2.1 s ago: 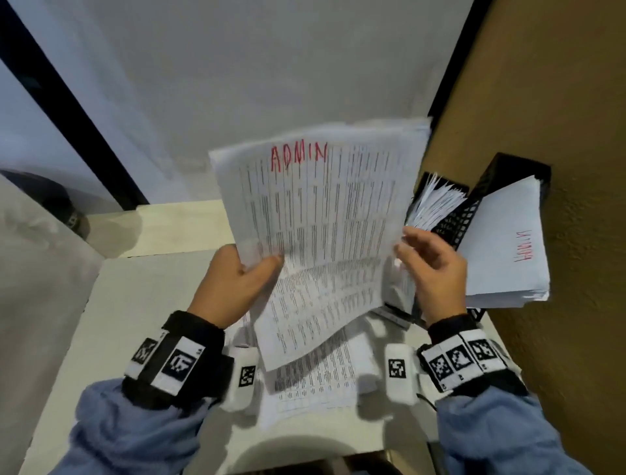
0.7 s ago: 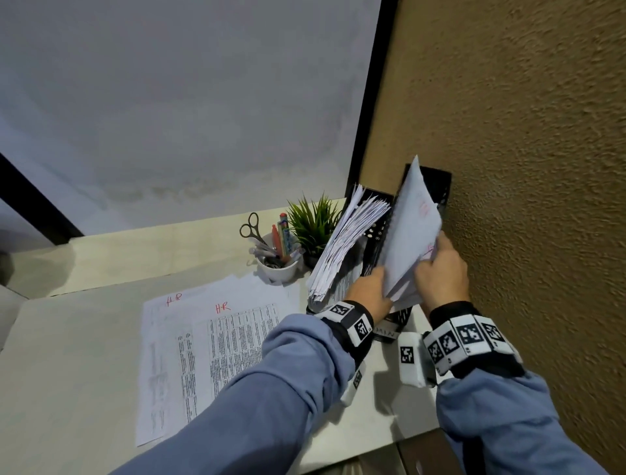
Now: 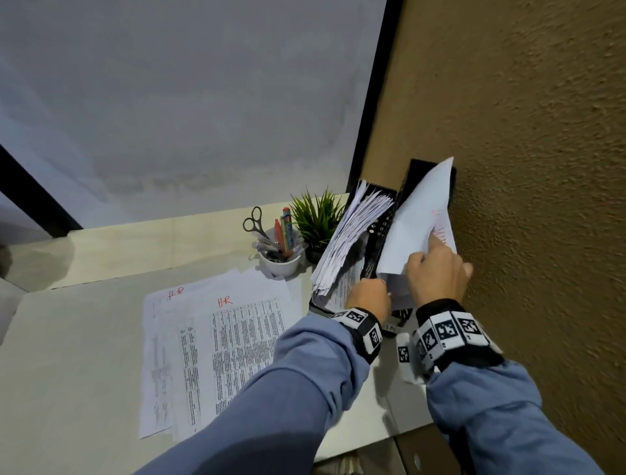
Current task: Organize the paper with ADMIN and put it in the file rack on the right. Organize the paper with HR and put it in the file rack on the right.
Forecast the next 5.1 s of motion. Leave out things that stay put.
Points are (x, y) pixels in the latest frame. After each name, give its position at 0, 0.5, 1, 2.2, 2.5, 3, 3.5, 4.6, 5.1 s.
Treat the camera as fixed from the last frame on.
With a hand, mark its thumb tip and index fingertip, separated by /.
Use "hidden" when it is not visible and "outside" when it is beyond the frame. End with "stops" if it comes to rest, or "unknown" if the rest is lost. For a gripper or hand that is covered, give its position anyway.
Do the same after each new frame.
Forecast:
printed sheets marked ADMIN: (421, 220) (428, 217) (422, 224) (434, 233) stops
printed sheets marked HR: (237, 348) (237, 348) (237, 348) (248, 358) (245, 370) (235, 374) (230, 374) (242, 371) (237, 370)
left hand: (381, 291)/(378, 290) (389, 263)/(384, 260) (390, 273)/(387, 269) (218, 354)/(208, 352) (206, 389)/(216, 375) (183, 359)/(169, 364) (171, 378)/(176, 372) (192, 369)/(204, 343) (193, 348)/(197, 360)
right hand: (426, 251)/(427, 232) (422, 261)/(444, 254) (435, 242)/(442, 226) (297, 361)/(295, 359) (280, 340)/(285, 326) (282, 365)/(274, 356) (283, 360)/(282, 350) (291, 368)/(282, 356) (286, 341)/(283, 330)

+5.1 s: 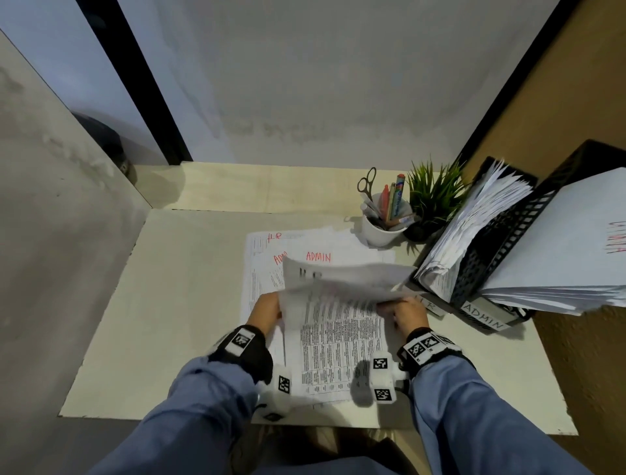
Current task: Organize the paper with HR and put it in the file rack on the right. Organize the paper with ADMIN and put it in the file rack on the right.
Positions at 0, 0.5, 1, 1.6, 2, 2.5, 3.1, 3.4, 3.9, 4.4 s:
printed sheets marked HR: (337, 323) (330, 231) (347, 222) (463, 179) (524, 170) (471, 214) hidden hidden hidden hidden
printed sheets marked ADMIN: (323, 257) (323, 257) (323, 257) (323, 257) (323, 257) (323, 257) (323, 257) (334, 312) (339, 307) (335, 316)
left hand: (298, 292)/(301, 304) (296, 238)/(288, 223) (304, 245)/(304, 242) (418, 167)/(419, 174) (486, 179)/(481, 179) (458, 237)/(452, 222) (282, 309)/(266, 303) (293, 313)/(284, 315) (297, 310)/(278, 316) (275, 306)/(276, 291)
right hand: (381, 309)/(379, 298) (378, 235)/(385, 226) (389, 243)/(386, 235) (470, 234)/(469, 222) (520, 209)/(518, 191) (463, 235)/(484, 220) (376, 320)/(382, 324) (372, 317)/(375, 314) (381, 314)/(383, 300) (378, 323)/(378, 313)

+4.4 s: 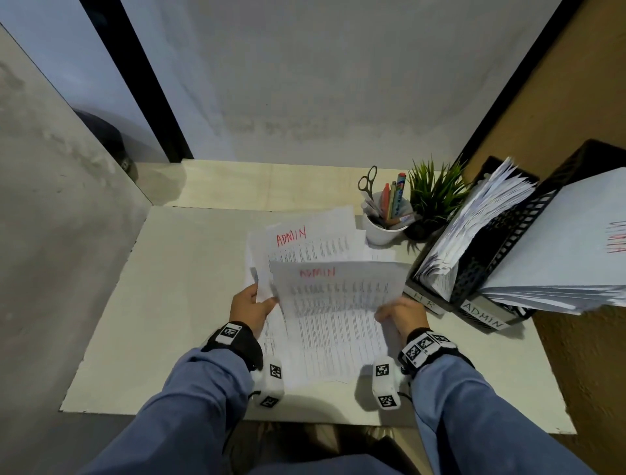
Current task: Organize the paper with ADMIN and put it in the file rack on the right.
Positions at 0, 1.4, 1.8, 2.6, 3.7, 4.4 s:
printed sheets marked ADMIN: (335, 313) (342, 309) (336, 289) (350, 256) outside (581, 226)
printed sheets marked HR: hidden (296, 255) (264, 254) (354, 322) stops
left hand: (275, 304)/(277, 289) (270, 280)/(268, 275) (269, 297)/(259, 255) (314, 265)/(317, 270) (546, 261)/(588, 222) (451, 313)/(458, 317)
right hand: (378, 322)/(378, 311) (389, 309)/(386, 305) (371, 306)/(370, 292) (384, 280)/(377, 274) outside (603, 256)/(604, 211)

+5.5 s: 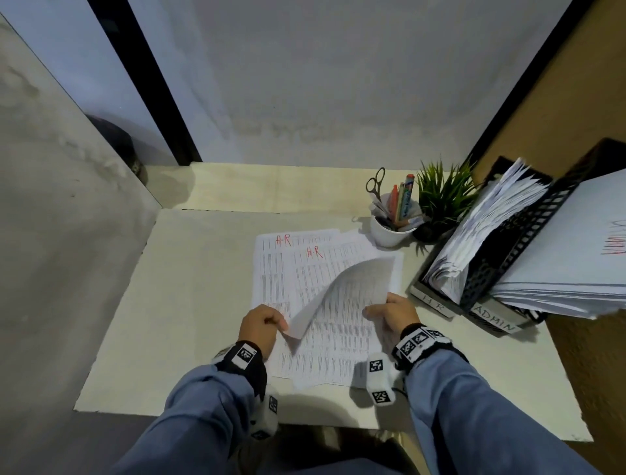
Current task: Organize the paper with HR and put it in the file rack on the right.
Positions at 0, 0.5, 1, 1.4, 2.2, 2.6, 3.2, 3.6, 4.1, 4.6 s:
printed sheets marked HR: (337, 309) (336, 323) (344, 313) (335, 324) (318, 324) (332, 227) (369, 209) (503, 147) outside (528, 198)
left hand: (266, 330)/(285, 328) (303, 295)/(297, 302) (283, 314)/(301, 313) (271, 298)/(261, 311) (277, 307)/(280, 313) (292, 247)/(289, 242) (316, 241)/(312, 252) (414, 169)/(405, 175) (505, 172)/(500, 167) (468, 231)/(462, 223)
right hand: (367, 319)/(366, 304) (386, 331)/(379, 323) (391, 303)/(389, 298) (367, 321)/(363, 312) (372, 313)/(380, 305) (383, 247)/(388, 242) (438, 227)/(484, 206) (491, 234)/(485, 217) (552, 210)/(535, 200) (472, 230)/(485, 213)

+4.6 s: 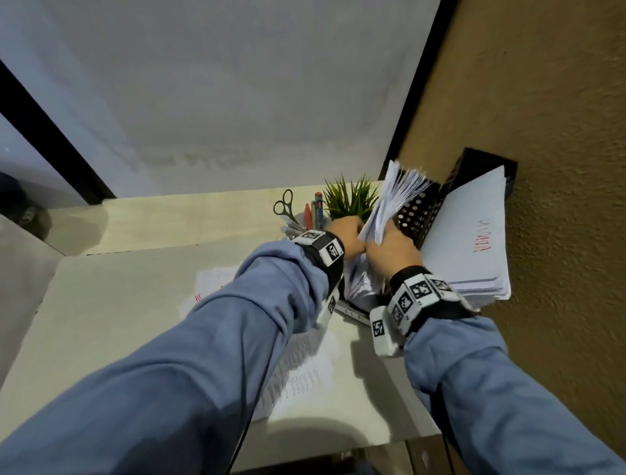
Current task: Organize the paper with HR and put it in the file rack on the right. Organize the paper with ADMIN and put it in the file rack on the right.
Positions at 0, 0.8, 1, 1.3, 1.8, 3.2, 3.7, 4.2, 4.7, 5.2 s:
printed sheets marked ADMIN: (293, 370) (293, 370) (258, 342) (257, 359) (258, 367) (272, 276) (545, 137) (498, 216) (485, 209) (460, 229)
left hand: (366, 244)/(362, 235) (222, 343)/(205, 342) (234, 348)/(235, 345) (219, 373)/(231, 364) (209, 343)/(194, 341) (232, 301)/(234, 303) (417, 225)/(441, 203) (424, 270)/(438, 246) (414, 275)/(429, 256) (415, 297)/(417, 278)
right hand: (368, 243)/(380, 223) (306, 344)/(306, 341) (299, 348)/(300, 333) (301, 338)/(295, 328) (299, 357)/(292, 355) (336, 280)/(328, 273) (472, 270)/(485, 272) (505, 234)/(503, 237) (493, 253)/(494, 234) (487, 252)/(511, 218)

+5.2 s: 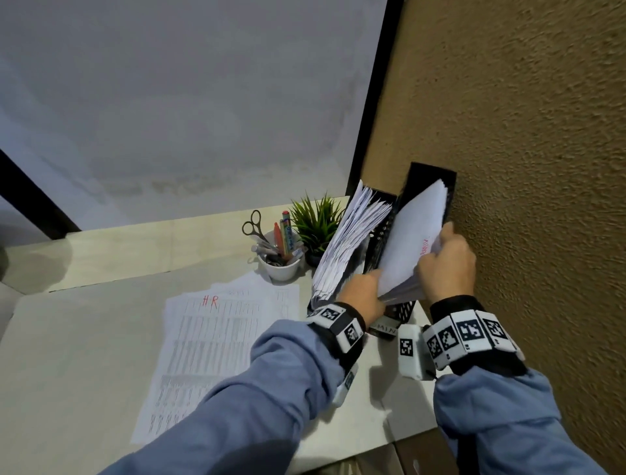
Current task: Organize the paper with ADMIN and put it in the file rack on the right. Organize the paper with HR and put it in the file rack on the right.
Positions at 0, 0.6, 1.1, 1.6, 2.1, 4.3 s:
printed sheets marked HR: (201, 355) (201, 355) (207, 364) (211, 389) (202, 377) (199, 374)
left hand: (380, 302)/(381, 283) (186, 370)/(160, 362) (181, 374)/(187, 373) (159, 368)/(154, 362) (186, 365)/(184, 363) (159, 392)/(171, 385)
right hand: (436, 253)/(453, 221) (291, 361)/(281, 355) (264, 363)/(275, 352) (281, 360)/(270, 354) (281, 359)/(269, 355) (279, 353)/(279, 353)

